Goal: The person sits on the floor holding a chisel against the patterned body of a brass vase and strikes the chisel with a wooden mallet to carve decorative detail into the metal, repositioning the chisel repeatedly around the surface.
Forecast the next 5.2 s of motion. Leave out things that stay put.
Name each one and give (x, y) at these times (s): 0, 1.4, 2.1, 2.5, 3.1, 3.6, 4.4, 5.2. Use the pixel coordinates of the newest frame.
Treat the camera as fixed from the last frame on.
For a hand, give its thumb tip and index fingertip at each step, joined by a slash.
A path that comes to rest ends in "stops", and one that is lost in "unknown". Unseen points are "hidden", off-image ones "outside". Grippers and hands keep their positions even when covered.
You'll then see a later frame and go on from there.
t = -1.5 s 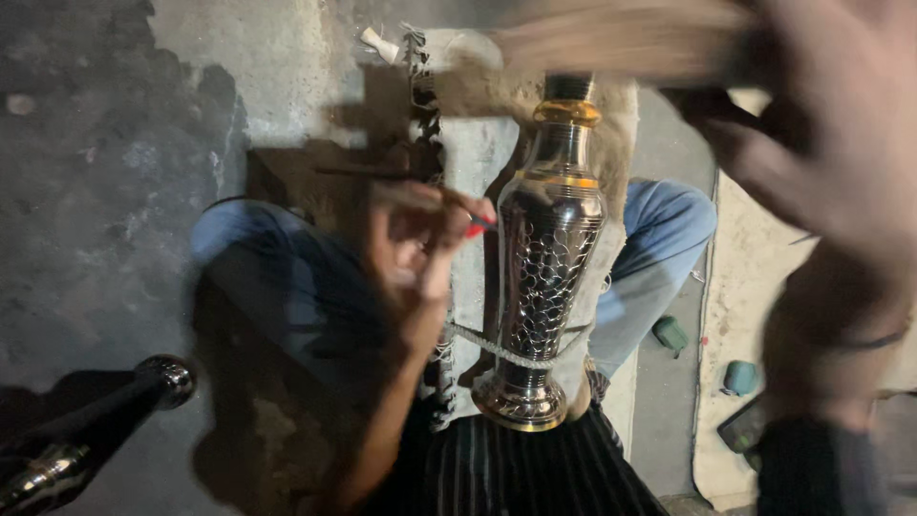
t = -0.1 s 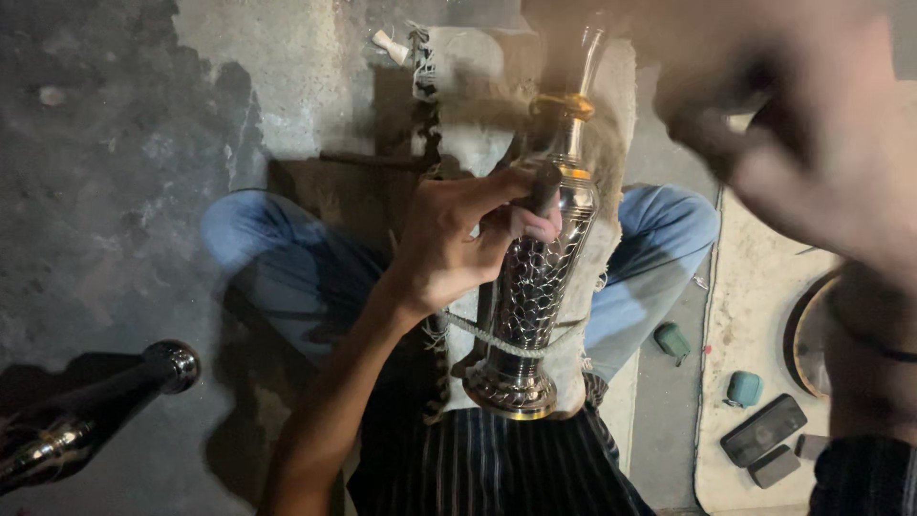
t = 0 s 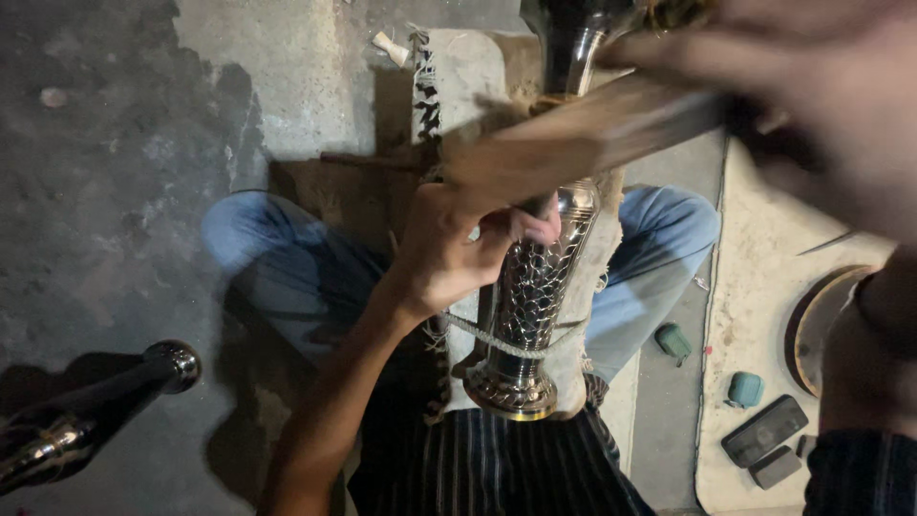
metal chisel with red band: (546, 205) (553, 219) (503, 129) (569, 175) (569, 192) (537, 197) (493, 228) (477, 235)
wooden stick mallet: (616, 129) (692, 189) (741, 237) (743, 159) (873, 125) (641, 102) (409, 134) (422, 160)
left hand: (526, 208)/(552, 212) (543, 208)/(581, 194) (530, 165)/(533, 145) (554, 200)/(578, 163) (546, 203)/(581, 194) (541, 216)/(546, 219) (513, 235)/(511, 229) (512, 244)/(492, 232)
right hand: (712, 131)/(674, 84) (757, 199)/(740, 92) (671, 229)/(721, 209) (674, 203)/(684, 198) (801, 166)/(807, 140) (683, 126)/(665, 49) (558, 127)/(500, 76) (518, 131)/(462, 89)

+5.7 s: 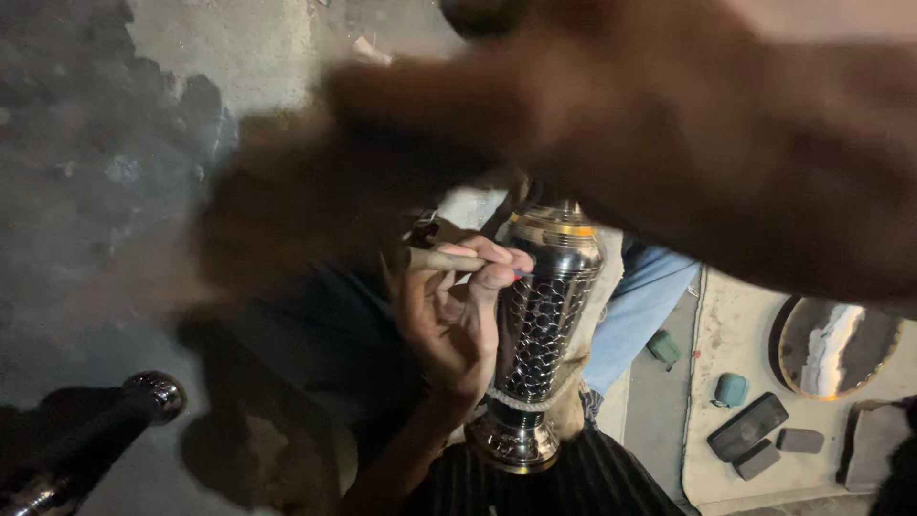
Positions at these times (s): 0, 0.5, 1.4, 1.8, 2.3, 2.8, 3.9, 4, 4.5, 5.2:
metal chisel with red band: (461, 264) (480, 236) (603, 227) (583, 241) (559, 218) (527, 209) (593, 243) (534, 232) (217, 170) (234, 185)
wooden stick mallet: (330, 201) (467, 175) (744, 134) (738, 193) (704, 86) (697, 74) (885, 175) (695, 220) (747, 177) (687, 233)
left hand: (502, 264)/(475, 252) (509, 247)/(496, 236) (576, 246)/(590, 222) (548, 224)/(568, 225) (541, 236)/(565, 228) (528, 229)/(545, 223) (564, 254)/(599, 244) (555, 250)/(587, 241) (258, 179)/(225, 140) (256, 146)/(237, 142)
right hand: (473, 146)/(387, 81) (567, 108)/(513, 51) (747, 203)/(797, 115) (772, 218)/(786, 117) (760, 199)/(743, 105) (730, 193)/(717, 82) (773, 242)/(797, 197) (783, 256)/(800, 195) (698, 223)/(745, 204) (641, 233)/(687, 225)

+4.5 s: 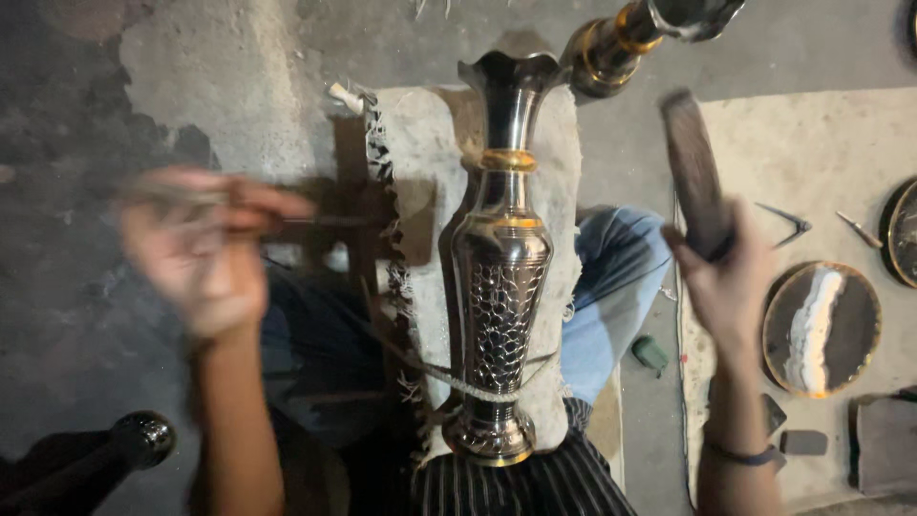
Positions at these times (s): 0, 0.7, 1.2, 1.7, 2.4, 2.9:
metal chisel with red band: (201, 201) (220, 219) (202, 225) (175, 219) (464, 191) (503, 210)
wooden stick mallet: (696, 179) (651, 236) (470, 411) (434, 472) (553, 299) (649, 159)
left hand: (240, 207)/(208, 173) (240, 183)/(223, 180) (224, 183)/(201, 181) (201, 198)/(165, 185) (485, 228)/(482, 196) (495, 232)/(512, 196)
right hand: (659, 226)/(699, 205) (609, 240)/(651, 229) (516, 393)/(497, 355) (493, 407)/(443, 392) (549, 334)/(554, 302) (653, 197)/(687, 163)

